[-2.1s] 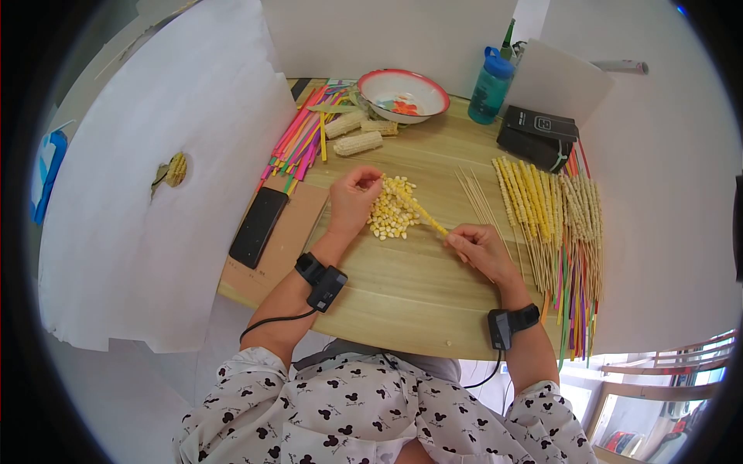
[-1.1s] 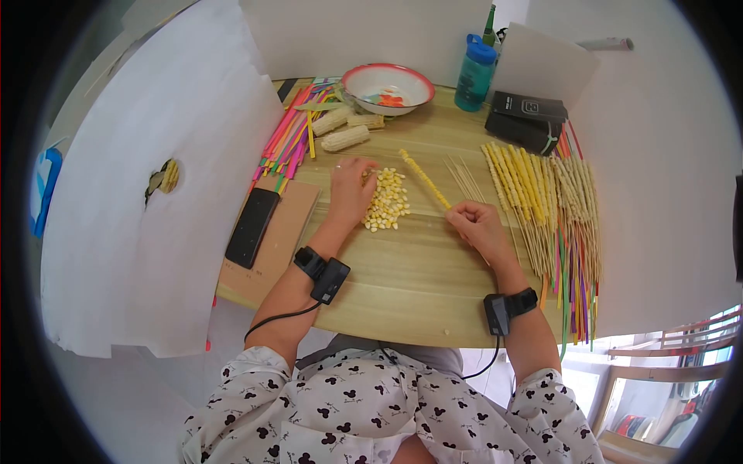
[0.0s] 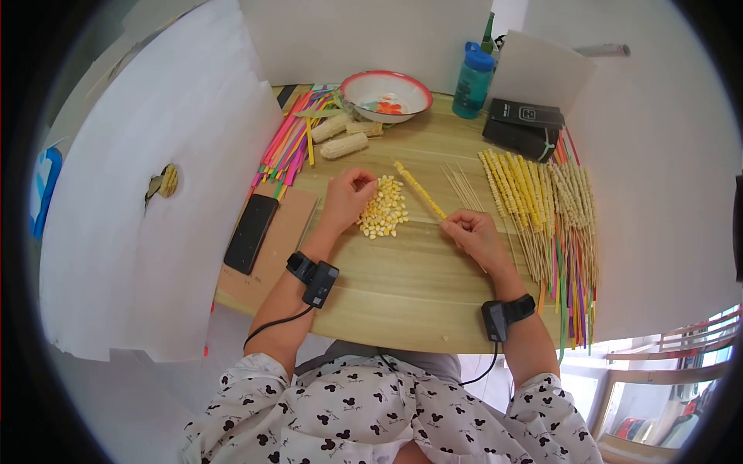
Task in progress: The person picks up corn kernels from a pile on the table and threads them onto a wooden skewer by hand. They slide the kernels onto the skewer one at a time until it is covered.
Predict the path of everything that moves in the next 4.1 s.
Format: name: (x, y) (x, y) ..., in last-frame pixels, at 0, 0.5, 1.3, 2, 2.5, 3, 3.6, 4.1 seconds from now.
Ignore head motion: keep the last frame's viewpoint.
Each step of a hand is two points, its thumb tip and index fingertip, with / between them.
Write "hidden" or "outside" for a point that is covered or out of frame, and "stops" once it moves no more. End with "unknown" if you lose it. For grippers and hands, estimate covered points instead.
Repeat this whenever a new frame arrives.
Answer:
wooden skewer with corn kernels: (424, 195) (421, 196) (408, 211) stops
left hand: (374, 185)/(373, 182) (367, 182)/(365, 180) (353, 172)/(353, 165) (354, 172)/(353, 167) (354, 172)/(353, 165) (355, 171)/(352, 165) (356, 172)/(355, 167) (360, 175)/(360, 170)

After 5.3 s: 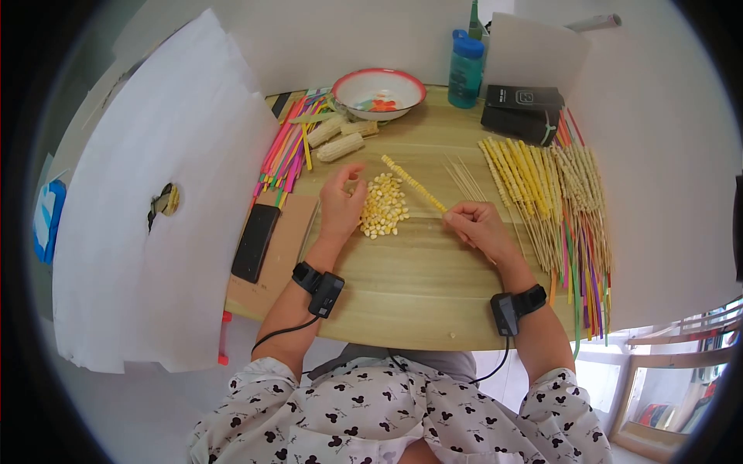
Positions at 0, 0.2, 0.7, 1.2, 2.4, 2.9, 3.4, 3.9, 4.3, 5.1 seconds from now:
wooden skewer with corn kernels: (419, 188) (419, 190) (420, 193) (424, 199) (401, 201) stops
left hand: (364, 183)/(362, 169) (372, 181)/(371, 172) (370, 186)/(369, 183) (358, 174)/(356, 167) (351, 171)/(351, 163) (352, 172)/(352, 163) (352, 172)/(352, 165) (350, 174)/(350, 166) (352, 175)/(353, 167) (359, 176)/(361, 166)
right hand: (447, 216)/(445, 224) (445, 219)/(445, 226) (444, 220)/(444, 226) (447, 228)/(447, 232) (436, 230)/(437, 234) (436, 231)/(438, 235) (436, 231)/(437, 235) (435, 232)/(437, 237) (435, 231)/(437, 237) (437, 224)/(435, 234)

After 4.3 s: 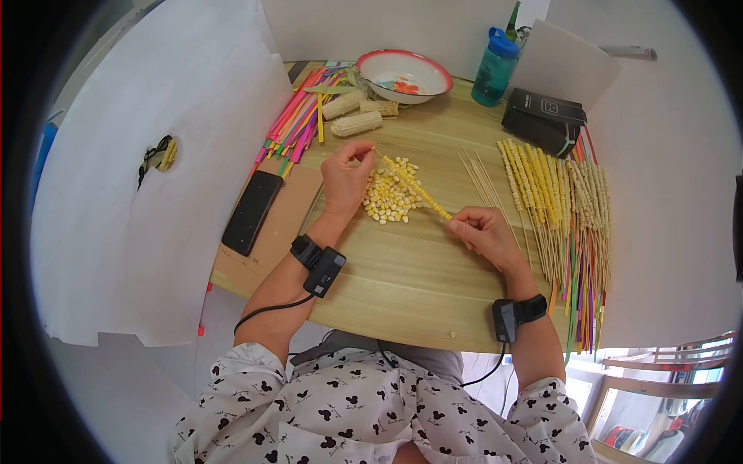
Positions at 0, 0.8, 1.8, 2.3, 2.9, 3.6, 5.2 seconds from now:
wooden skewer with corn kernels: (419, 190) (422, 187) (428, 175) (440, 171) (437, 175) (420, 183) hidden
left hand: (369, 154)/(371, 145) (377, 156)/(381, 145) (373, 154)/(374, 135) (390, 170)/(390, 161) (399, 180)/(394, 172) (364, 148)/(365, 140) (366, 149)/(366, 143)
right hand: (451, 225)/(452, 231) (454, 218)/(449, 228) (457, 219)/(457, 219) (464, 212)/(463, 214) (462, 213)/(461, 216) (455, 222)/(455, 225) unknown

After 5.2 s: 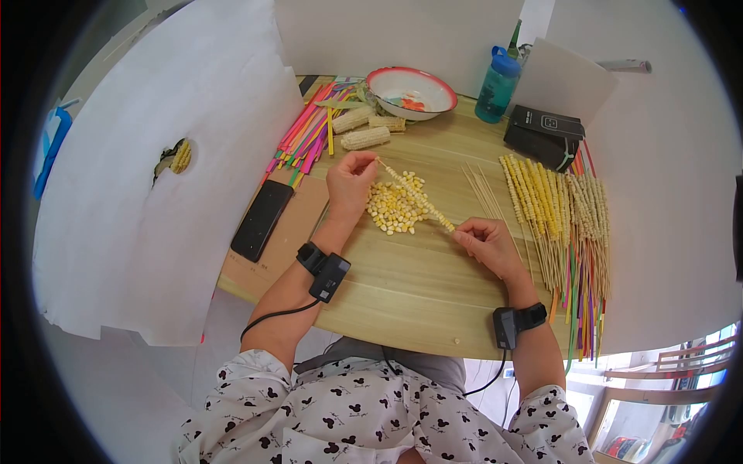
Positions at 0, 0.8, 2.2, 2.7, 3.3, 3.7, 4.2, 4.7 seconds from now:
wooden skewer with corn kernels: hidden (423, 196) (440, 188) stops
left hand: (375, 163)/(375, 157) (380, 164)/(382, 157) (397, 190)/(395, 184) (400, 190)/(398, 186) (397, 189)/(395, 184) (401, 195)/(400, 190) (387, 181)/(388, 177) (385, 178)/(384, 176)

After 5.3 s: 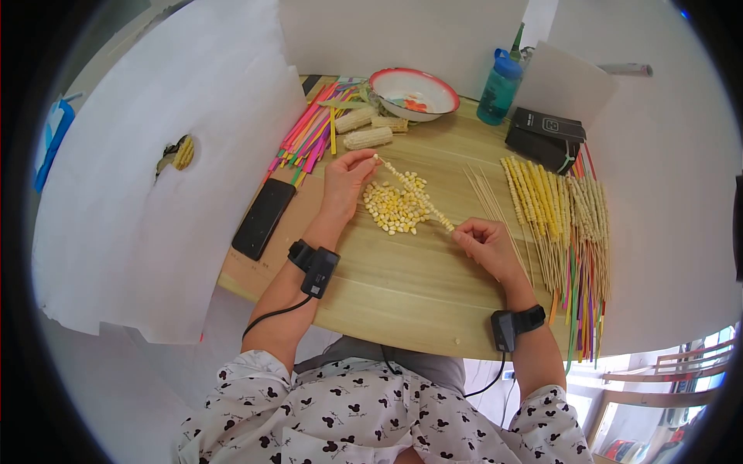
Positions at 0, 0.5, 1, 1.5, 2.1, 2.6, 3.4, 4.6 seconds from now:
yellow corn kernel: (375, 157) (374, 156) (376, 157) (381, 156) (389, 161) hidden hidden hidden
left hand: (373, 159)/(375, 152) (375, 160)/(374, 153) (374, 162)/(372, 156) (375, 163)/(376, 156) (385, 167)/(386, 160) (385, 184)/(381, 180) (369, 157)/(372, 155) (373, 165)/(374, 157)

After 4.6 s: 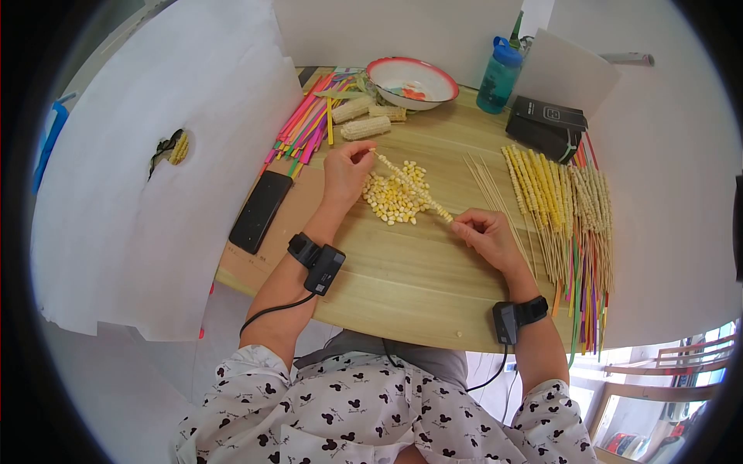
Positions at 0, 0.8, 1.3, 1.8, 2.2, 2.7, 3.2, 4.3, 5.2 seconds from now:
wooden skewer with corn kernels: (417, 189) (418, 191) (419, 189) (432, 174) (442, 163) (434, 171) (428, 174) (413, 186) (413, 188)
yellow corn kernel: hidden hidden hidden hidden hidden hidden (379, 161) (370, 148) (371, 148)
left hand: (371, 154)/(372, 146) (374, 158)/(376, 148) (377, 160)/(382, 150) (375, 159)/(374, 132) (363, 156)/(364, 146) (367, 175)/(363, 172) (377, 163)/(377, 160) (371, 152)/(373, 144) (367, 154)/(370, 145)
right hand: (453, 227)/(453, 228) (453, 227)/(453, 230) (454, 225)/(455, 229) (463, 216)/(460, 222) (470, 209)/(465, 217) (464, 214)/(463, 221) (461, 218)/(461, 224) (452, 227)/(452, 230) (452, 228)/(452, 229)

